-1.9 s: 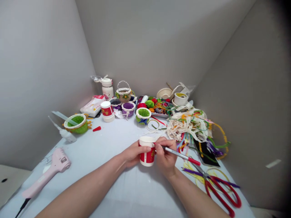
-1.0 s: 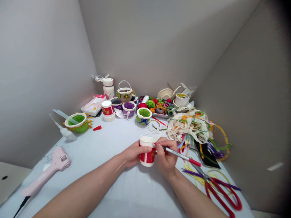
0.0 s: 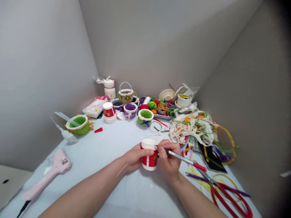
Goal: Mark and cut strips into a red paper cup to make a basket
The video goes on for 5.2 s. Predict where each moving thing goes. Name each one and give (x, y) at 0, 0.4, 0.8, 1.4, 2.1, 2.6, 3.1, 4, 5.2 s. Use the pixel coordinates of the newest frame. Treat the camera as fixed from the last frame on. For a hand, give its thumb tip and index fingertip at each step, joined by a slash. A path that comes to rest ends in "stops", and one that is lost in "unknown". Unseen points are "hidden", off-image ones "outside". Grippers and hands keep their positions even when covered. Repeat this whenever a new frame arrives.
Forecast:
silver marker with red cap: (183, 159) (183, 158) (183, 159) (182, 158) (182, 158) (182, 159) (183, 157) (183, 152) (180, 158)
left hand: (155, 153)/(159, 145) (155, 153)/(159, 146) (156, 153)/(159, 147) (155, 153)/(158, 147) (155, 153)/(159, 146) (156, 152)/(160, 145) (155, 152)/(160, 144) (150, 142)/(156, 142) (156, 149)/(153, 140)
right hand: (161, 147)/(163, 150) (161, 147)/(163, 150) (161, 147)/(163, 150) (161, 147)/(163, 149) (161, 147)/(163, 149) (161, 147)/(163, 150) (162, 146)/(164, 149) (165, 141)/(165, 142) (160, 146)/(163, 148)

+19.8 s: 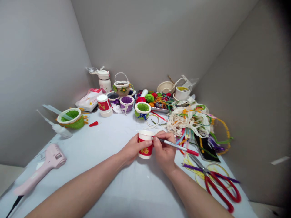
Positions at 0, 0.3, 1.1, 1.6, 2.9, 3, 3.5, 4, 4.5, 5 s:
left hand: (153, 142)/(153, 135) (153, 142)/(153, 135) (149, 137)/(152, 134) (152, 140)/(153, 132) (153, 142)/(153, 134) (153, 142)/(153, 134) (153, 141)/(154, 134) (153, 142)/(154, 134) (153, 142)/(154, 134) (150, 137)/(152, 133)

